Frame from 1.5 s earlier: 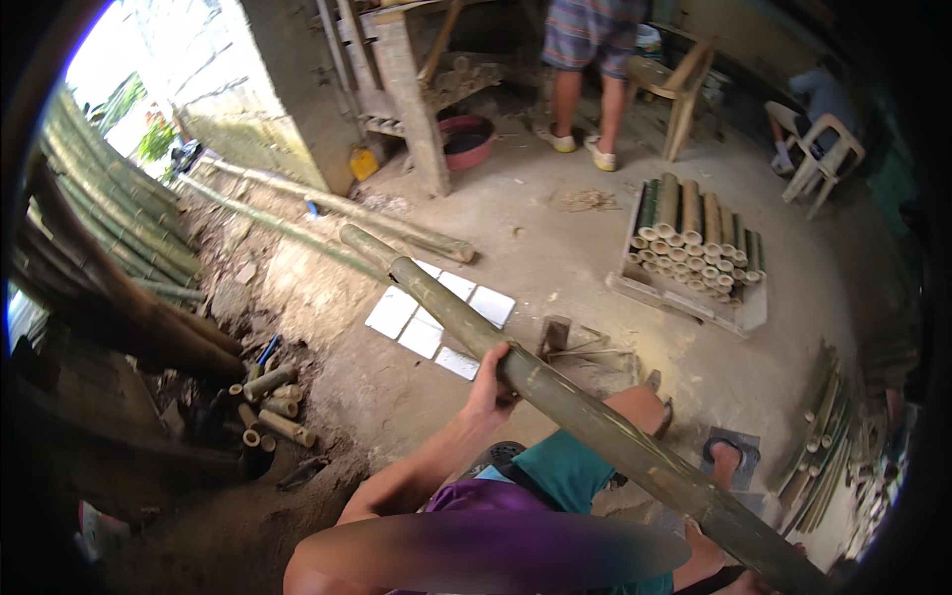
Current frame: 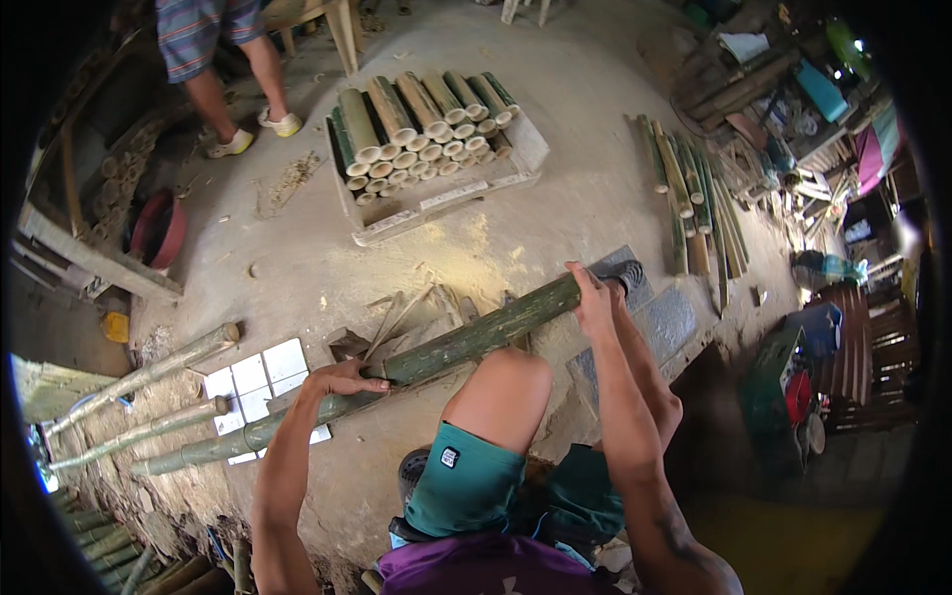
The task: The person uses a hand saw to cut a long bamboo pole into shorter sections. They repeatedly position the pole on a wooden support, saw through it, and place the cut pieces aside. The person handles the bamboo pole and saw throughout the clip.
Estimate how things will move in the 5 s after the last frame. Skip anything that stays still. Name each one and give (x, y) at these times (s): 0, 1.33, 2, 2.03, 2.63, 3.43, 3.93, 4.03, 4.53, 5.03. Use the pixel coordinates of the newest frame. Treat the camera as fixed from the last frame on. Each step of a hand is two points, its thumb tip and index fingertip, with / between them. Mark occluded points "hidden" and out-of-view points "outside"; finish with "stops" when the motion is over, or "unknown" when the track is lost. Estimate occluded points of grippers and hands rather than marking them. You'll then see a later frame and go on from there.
long green bamboo pole: (379, 378) (358, 387) (370, 387) (367, 388) (334, 398) stops
metal-framed hacksaw: hidden (522, 345) (525, 343) (526, 339) (583, 369) (577, 376) stops
thin bamboo measuring stick: (402, 315) (402, 315) (402, 315) (402, 315) (402, 315) (402, 315) (410, 308) (412, 306) (453, 271) (512, 312)
left hand: (389, 390)/(371, 368) (421, 350)/(419, 351) (439, 358)/(422, 363) (438, 358)/(421, 360) (409, 391)/(387, 359) (406, 396)/(385, 359) (388, 336)/(386, 334) (388, 338)/(386, 333) (426, 310)/(424, 305) (475, 327)/(476, 323)
right hand: (578, 268)/(572, 263) (548, 358)/(546, 378) (527, 384)/(533, 387) (534, 376)/(538, 378) (599, 389)/(608, 400) (595, 385)/(603, 404) stops

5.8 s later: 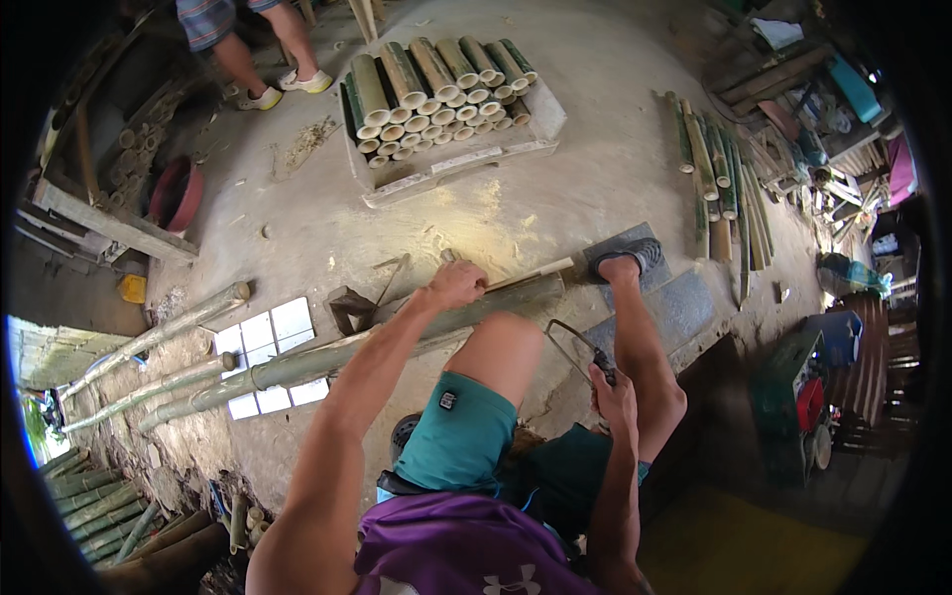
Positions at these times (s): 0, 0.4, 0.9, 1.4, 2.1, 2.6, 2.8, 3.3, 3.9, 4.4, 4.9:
long green bamboo pole: (339, 356) (339, 356) (359, 348) (344, 358) (337, 357) (340, 353) stops
metal-framed hacksaw: (580, 353) (580, 350) (575, 351) (569, 355) (540, 314) (538, 311) (540, 315) (510, 254) (540, 325) (550, 343) (512, 269)
thin bamboo measuring stick: (522, 275) (419, 250) (413, 275) stops
left hand: (481, 288)/(481, 285) (406, 283)/(402, 280) (432, 335)/(434, 304) (435, 340)/(425, 306) (433, 347)/(436, 320) (439, 342)/(433, 315) (443, 350)/(433, 322) (444, 339)/(433, 317) (440, 342)/(432, 320) (441, 346)/(432, 324) (441, 336)/(434, 315)
right hand: (594, 367)/(598, 386) (595, 365)/(598, 389) (577, 369)/(585, 393) (567, 381)/(580, 399) (568, 378)/(559, 393) (569, 376)/(563, 395) (561, 353)/(556, 373) (533, 300)/(536, 325) (563, 377)/(559, 383) (564, 388)/(567, 393) (537, 330)/(543, 348)

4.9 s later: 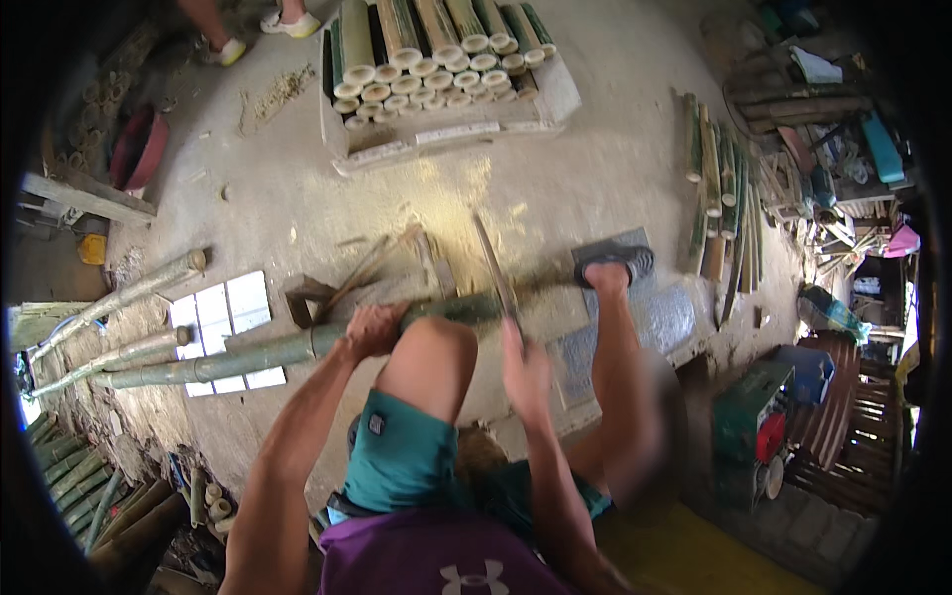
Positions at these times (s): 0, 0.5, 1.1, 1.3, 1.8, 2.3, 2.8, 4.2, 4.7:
long green bamboo pole: (302, 347) (302, 346) (303, 346) (301, 348) (302, 346) (302, 346) (273, 346) (247, 364) (260, 362)
metal-framed hacksaw: (495, 275) (505, 300) (519, 350) (486, 252) (499, 283) (514, 346) (490, 268) stops
left hand: (406, 333)/(401, 309) (403, 343)/(403, 314) (406, 346)/(404, 315) (408, 342)/(404, 312) (403, 343)/(404, 314) (405, 339)/(403, 311) (395, 314)/(394, 293) (312, 397)/(306, 374) (371, 346)/(367, 322)
right hand: (514, 353)/(517, 366) (521, 370)/(516, 379) (538, 409)/(530, 418) (507, 310)/(508, 338) (519, 344)/(515, 368) (531, 405)/(522, 411) (497, 322)/(499, 320) (489, 315)/(505, 305) (493, 313)/(509, 315)

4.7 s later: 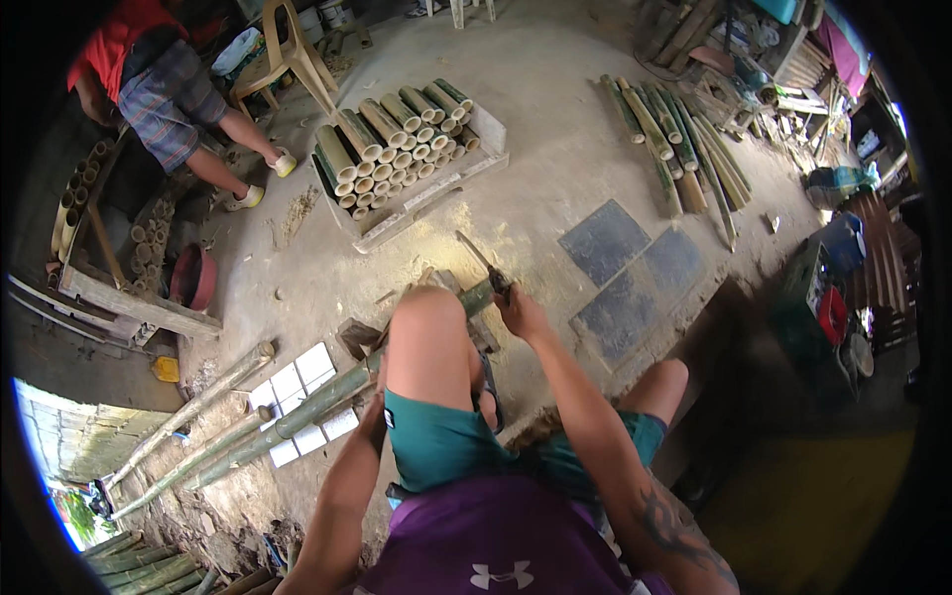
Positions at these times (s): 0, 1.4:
left hand: (418, 364)/(409, 346) (423, 344)/(407, 329)

